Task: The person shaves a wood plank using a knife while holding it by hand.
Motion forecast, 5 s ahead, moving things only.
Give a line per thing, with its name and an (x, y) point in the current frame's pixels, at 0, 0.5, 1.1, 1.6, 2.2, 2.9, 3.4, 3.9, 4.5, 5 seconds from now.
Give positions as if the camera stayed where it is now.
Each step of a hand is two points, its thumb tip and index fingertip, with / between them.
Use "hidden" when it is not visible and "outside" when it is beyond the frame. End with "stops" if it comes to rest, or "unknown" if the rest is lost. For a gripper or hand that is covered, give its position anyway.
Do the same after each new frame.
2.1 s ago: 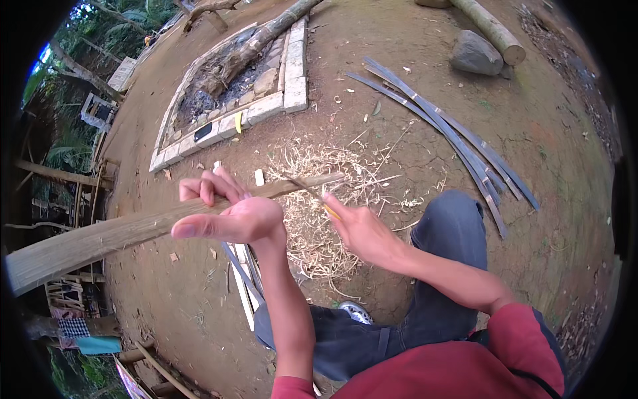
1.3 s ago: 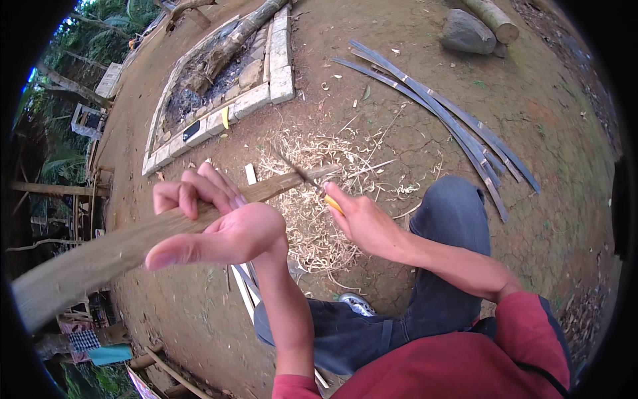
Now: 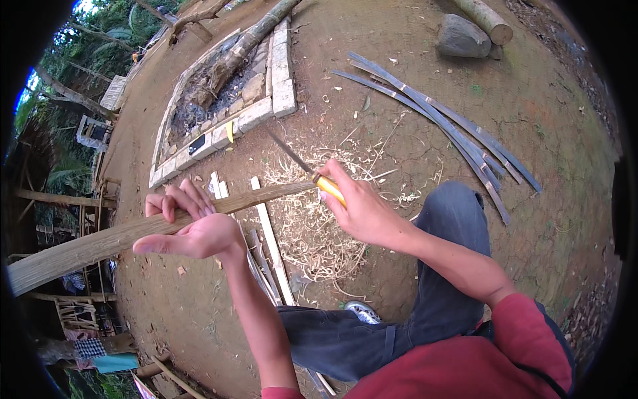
long wooden plank: (164, 222) (170, 223) (170, 228) (170, 228) (170, 227) (168, 225) (175, 227) (173, 232) (171, 230) (179, 234)
yellow-handled knife: (314, 176) (309, 162) (322, 194) (305, 175) (295, 178) (310, 162) (326, 206) (307, 181) (302, 180) (315, 202)
left hand: (129, 252)/(173, 213) (127, 257)/(175, 215) (132, 257)/(174, 220) (129, 257)/(167, 215) (128, 256)/(172, 222) (131, 252)/(170, 219) (141, 255)/(182, 217) (138, 260)/(177, 221) (136, 263)/(177, 223) (143, 268)/(181, 222)
right hand: (324, 191)/(325, 175) (321, 192)/(315, 163) (339, 207)/(342, 192) (316, 208)/(314, 193) (311, 203)/(312, 184) (319, 189)/(332, 189) (336, 220)/(344, 215) (324, 203)/(319, 174) (320, 198)/(315, 175) (335, 221)/(328, 198)

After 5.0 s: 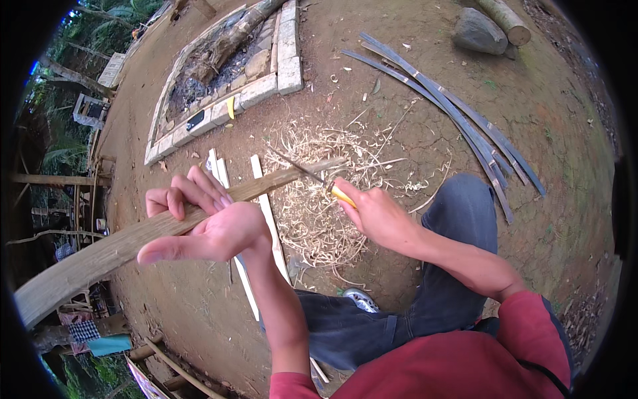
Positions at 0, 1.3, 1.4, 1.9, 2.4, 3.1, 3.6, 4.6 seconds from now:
long wooden plank: (174, 222) (173, 222) (173, 220) (165, 223) (182, 219) (172, 233) (141, 254) hidden
yellow-handled knife: (326, 185) (321, 168) (317, 151) (320, 176) (331, 189) (335, 194) (297, 141) (299, 181)
left hand: (131, 267)/(178, 207) (132, 260)/(180, 205) (127, 261)/(178, 203) (127, 262)/(175, 209) (144, 258)/(192, 206) (141, 264)/(186, 217) (114, 286)/(151, 245) unknown
right hand: (346, 206)/(339, 181) (338, 187)/(333, 164) (331, 186)/(327, 167) (337, 197)/(335, 180) (349, 209)/(350, 199) (348, 213)/(354, 206) (314, 156)/(316, 143) (318, 199)/(305, 171)

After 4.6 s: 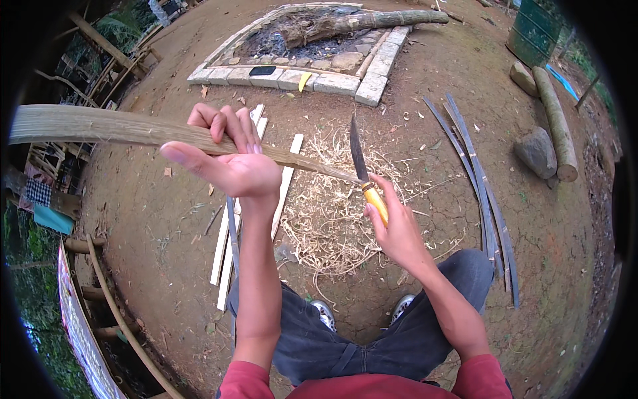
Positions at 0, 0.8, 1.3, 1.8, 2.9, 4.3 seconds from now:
long wooden plank: hidden (215, 166) (220, 166) (234, 174) (240, 169) (230, 170)
yellow-handled knife: (365, 183) (336, 188) (344, 165) (340, 172) (346, 154) (339, 190)
right hand: (373, 207)/(375, 177) (349, 214)/(342, 188) (349, 198)/(348, 165) (348, 203)/(346, 175) (350, 198)/(352, 164) (349, 222)/(344, 194)

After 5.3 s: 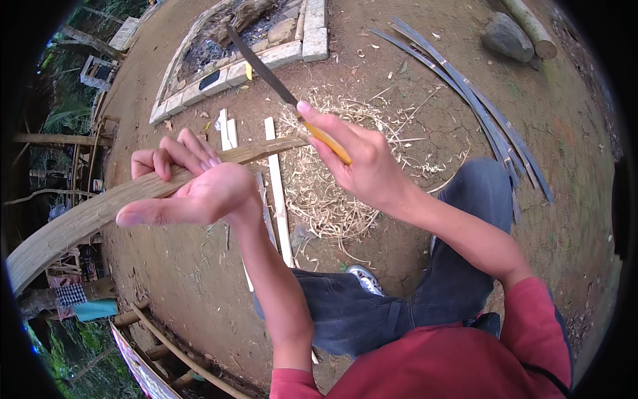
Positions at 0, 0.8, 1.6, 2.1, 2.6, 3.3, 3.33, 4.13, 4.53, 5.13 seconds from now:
long wooden plank: (164, 182) (164, 190) (167, 253) (141, 231) (144, 245) (158, 254) (158, 252) (164, 251) (164, 248) (158, 256)
yellow-handled knife: (298, 108) (340, 106) (310, 158) (305, 168) (308, 165) (301, 181) (303, 178) (313, 146) (325, 159) (322, 161)
left hand: (112, 227)/(169, 178) (98, 235)/(146, 201) (123, 308)/(152, 263) (97, 274)/(136, 228) (103, 289)/(143, 241) (115, 304)/(152, 253) (115, 306)/(151, 255) (118, 311)/(161, 245) (120, 310)/(164, 246) (123, 312)/(166, 246)
right hand: (316, 153)/(302, 117) (352, 130)/(345, 105) (325, 177)/(315, 154) (325, 184)/(305, 155) (326, 188)/(306, 147) (334, 204)/(304, 181) (331, 204)/(301, 179) (338, 178)/(320, 145) (342, 178)/(342, 153) (336, 179)/(338, 164)

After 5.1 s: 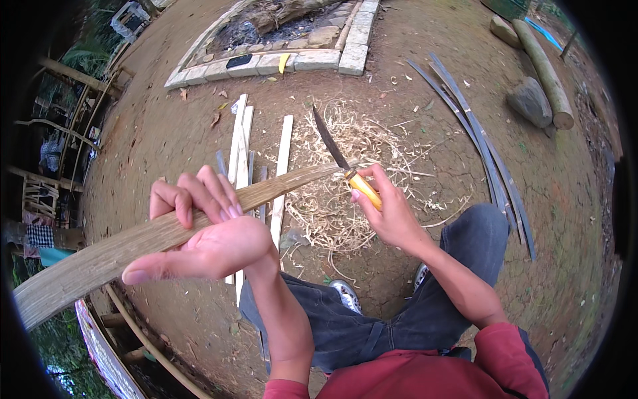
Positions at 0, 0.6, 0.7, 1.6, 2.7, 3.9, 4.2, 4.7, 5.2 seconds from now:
long wooden plank: (179, 225) (176, 226) (176, 227) (181, 228) (192, 228) (195, 233) (196, 223) (187, 224) (185, 231)
yellow-handled knife: (349, 172) (341, 176) (343, 175) (330, 181) (342, 147) (343, 184) (347, 178) (340, 165) (340, 183)
left hand: (119, 287)/(188, 216) (118, 284)/(185, 216) (117, 284)/(185, 216) (114, 277)/(178, 219) (122, 303)/(187, 218) (123, 295)/(191, 214) (138, 281)/(204, 214) (132, 276)/(203, 214) (138, 279)/(202, 219)
right hand: (358, 192)/(363, 178) (352, 196)/(356, 177) (353, 195)/(356, 177) (344, 199)/(336, 171) (352, 185)/(344, 154) (352, 204)/(345, 177) (359, 200)/(352, 177) (349, 195)/(343, 166) (355, 200)/(346, 177)

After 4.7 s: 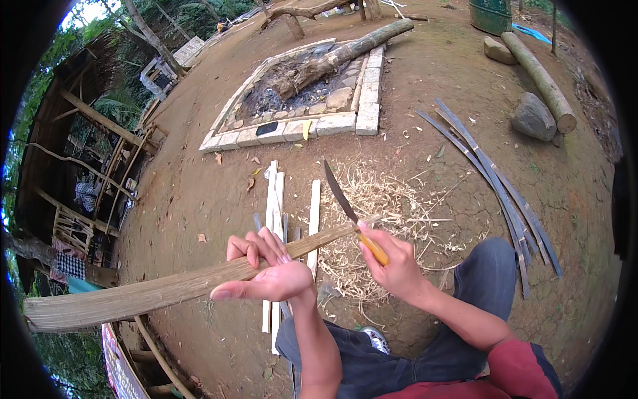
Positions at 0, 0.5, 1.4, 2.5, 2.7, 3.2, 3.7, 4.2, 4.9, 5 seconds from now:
long wooden plank: (244, 267) (241, 272) (241, 273) (239, 271) (231, 273) (237, 271) (227, 270) stops
yellow-handled knife: (357, 224) (361, 239) (363, 221) (362, 239) (355, 216) (361, 238) (366, 234) (362, 231) (355, 239) (356, 236)
left hand: (205, 295)/(254, 262) (207, 299)/(252, 266) (205, 303)/(251, 267) (195, 298)/(237, 268) (190, 304)/(232, 274) (193, 295)/(235, 266) (190, 294)/(236, 266) (187, 298)/(234, 268) stops

